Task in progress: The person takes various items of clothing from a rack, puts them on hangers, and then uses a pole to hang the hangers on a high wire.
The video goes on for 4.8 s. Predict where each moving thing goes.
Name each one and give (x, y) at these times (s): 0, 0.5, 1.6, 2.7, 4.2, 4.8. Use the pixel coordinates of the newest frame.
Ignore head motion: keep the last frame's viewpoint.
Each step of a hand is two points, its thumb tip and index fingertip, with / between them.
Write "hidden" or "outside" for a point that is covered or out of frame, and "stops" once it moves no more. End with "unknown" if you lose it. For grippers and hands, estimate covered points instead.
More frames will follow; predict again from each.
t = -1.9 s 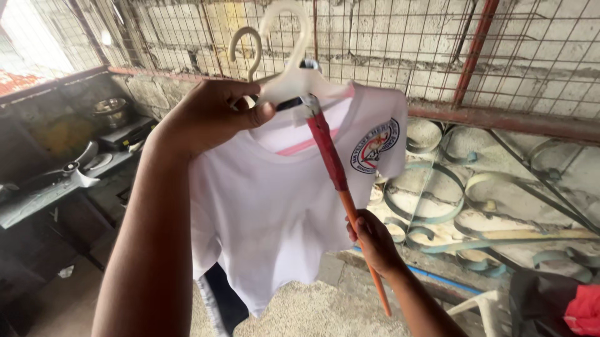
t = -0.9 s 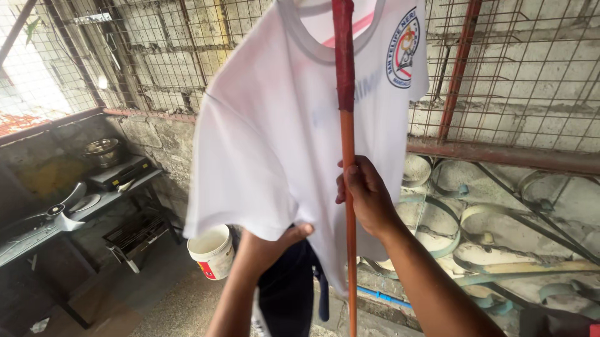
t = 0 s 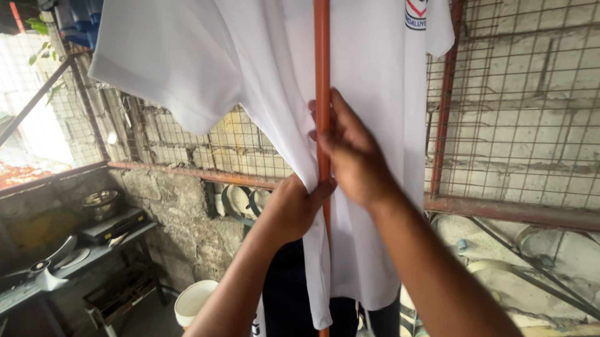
orange pole with red-taped hook: (322, 108) (305, 67) outside outside (307, 223) (301, 235)
white logo T-shirt on hanger: (323, 98) (330, 67) outside outside hidden hidden
navy track pants on hanger: (291, 295) (330, 275) (212, 224) (203, 136) (235, 226) (249, 236)
left hand: (332, 185)/(325, 180) (312, 116)/(300, 128) outside outside (209, 109)/(217, 107) (220, 116)/(228, 116)
right hand: (324, 128)/(328, 87) (294, 291)/(304, 265) outside outside (319, 295)/(327, 312) (322, 307)/(332, 325)

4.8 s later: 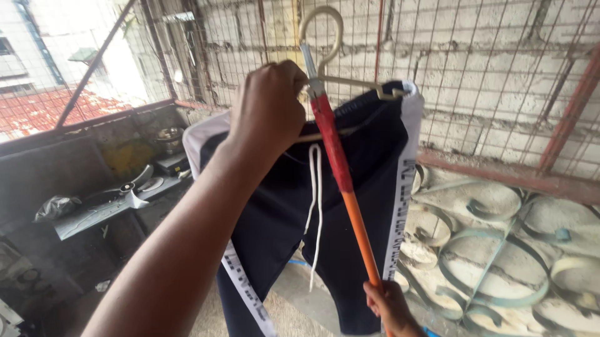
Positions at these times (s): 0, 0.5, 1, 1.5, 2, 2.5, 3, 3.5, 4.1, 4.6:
orange pole with red-taped hook: (353, 211) (371, 177) (383, 121) (364, 81) (364, 78) (367, 184) (391, 235) (391, 254) (390, 263) (391, 280)
navy track pants on hanger: (305, 211) (299, 157) (298, 125) (270, 69) (310, 70) (329, 166) (362, 214) (362, 253) (360, 269) (368, 279)
left hand: (291, 84)/(298, 85) (357, 211)/(338, 177) (409, 144)/(391, 128) (401, 28)/(393, 26) (377, 108)/(373, 77) (379, 221)/(379, 200) (404, 263)/(398, 251) (396, 261)/(398, 256) (386, 275)/(388, 248) (403, 290)/(401, 280)
right hand: (368, 286)/(375, 304) (371, 258)/(377, 284) (373, 301)/(363, 300) (362, 280)/(358, 278) (372, 274)/(367, 266) (439, 246)/(424, 224) (482, 111)/(496, 105) (456, 175)/(460, 166) (454, 202)/(452, 184) (447, 220)/(452, 207)

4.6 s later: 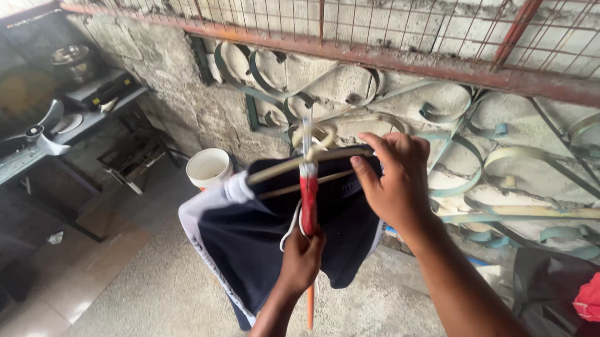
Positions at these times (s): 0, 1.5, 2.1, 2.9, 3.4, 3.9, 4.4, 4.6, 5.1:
orange pole with red-taped hook: (308, 229) (317, 255) (320, 248) (324, 248) (326, 247) (328, 247) (330, 246) (328, 245) hidden
navy track pants on hanger: (272, 239) (304, 257) (321, 253) (329, 249) (319, 247) stops
left hand: (321, 239)/(320, 229) (323, 269)/(317, 268) (336, 257)/(315, 240) (335, 258)/(322, 253) (338, 257)/(324, 251) stops
right hand: (359, 159)/(365, 142) (345, 247)/(343, 240) (346, 247)/(343, 240) (347, 240)/(350, 229) (347, 235)/(350, 229) (350, 234)/(350, 223) (354, 232)/(354, 228) stops

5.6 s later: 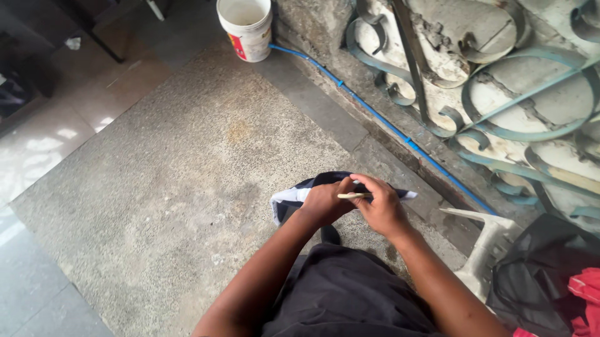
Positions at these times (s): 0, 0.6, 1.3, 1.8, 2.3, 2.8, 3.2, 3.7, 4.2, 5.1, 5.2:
orange pole with red-taped hook: hidden (335, 206) (337, 207) (341, 205) (356, 191) (394, 155) (375, 199) (381, 131) hidden hidden hidden
navy track pants on hanger: (328, 185) (339, 186) (340, 186) (343, 184) (331, 185) (361, 178) (423, 143) (367, 42) hidden hidden hidden
left hand: (356, 206)/(351, 182) (314, 186)/(313, 184) (322, 183)/(313, 182) (323, 184)/(321, 177) (357, 219)/(350, 190) (387, 179)/(384, 168) (468, 98)/(447, 81) (354, 120)/(359, 52) unknown
right hand: (349, 198)/(352, 174) (356, 186)/(355, 171) (359, 186)/(358, 170) (363, 183)/(362, 169) (362, 180)/(364, 165) (392, 163)/(405, 125) (390, 180)/(436, 157) (383, 97)/(403, 67) unknown

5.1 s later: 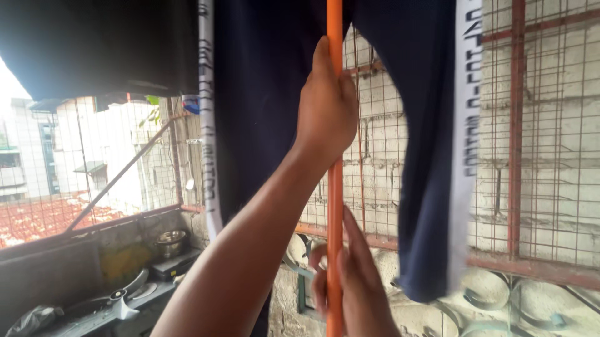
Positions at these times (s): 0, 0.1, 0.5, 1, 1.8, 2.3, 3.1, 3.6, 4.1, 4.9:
orange pole with red-taped hook: (335, 140) (335, 127) (357, 18) outside outside outside hidden hidden hidden hidden
navy track pants on hanger: (300, 70) (288, 59) outside outside outside hidden hidden hidden hidden hidden
left hand: (344, 74)/(319, 38) (342, 50)/(318, 18) outside outside outside outside unknown
right hand: (352, 249)/(340, 214) (342, 265)/(339, 222) (376, 88)/(375, 65) outside outside outside unknown

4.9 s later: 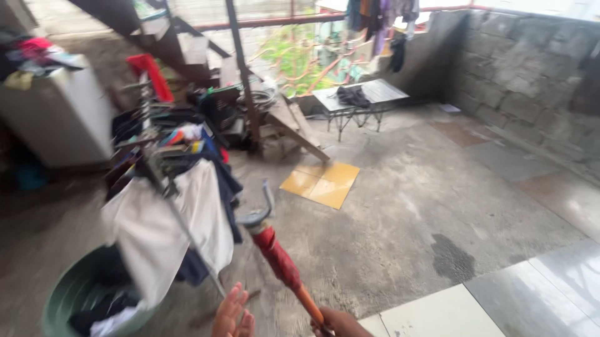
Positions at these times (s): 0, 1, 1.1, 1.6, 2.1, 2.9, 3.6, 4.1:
orange pole with red-taped hook: (305, 298) (292, 122) (288, 116) (266, 87) (256, 89) (267, 91) (279, 102) (308, 79)
white shorts and navy garment on black hangers: (173, 225) (173, 225) (173, 225) (233, 142) (242, 141) (240, 145) (254, 149) (281, 111)
left hand: (241, 310)/(230, 288) (247, 130)/(227, 131) (236, 125)/(217, 128) (232, 110)/(212, 116) (228, 108)/(218, 111) (215, 110)/(211, 112) (265, 113)/(260, 113) (304, 88)/(293, 77)
right hand: (314, 314)/(311, 322) (291, 142)/(287, 141) (288, 136)/(284, 135) (267, 107)/(262, 106) (263, 105)/(259, 105) (273, 107)/(269, 107) (285, 113)/(283, 110) (318, 87)/(315, 83)

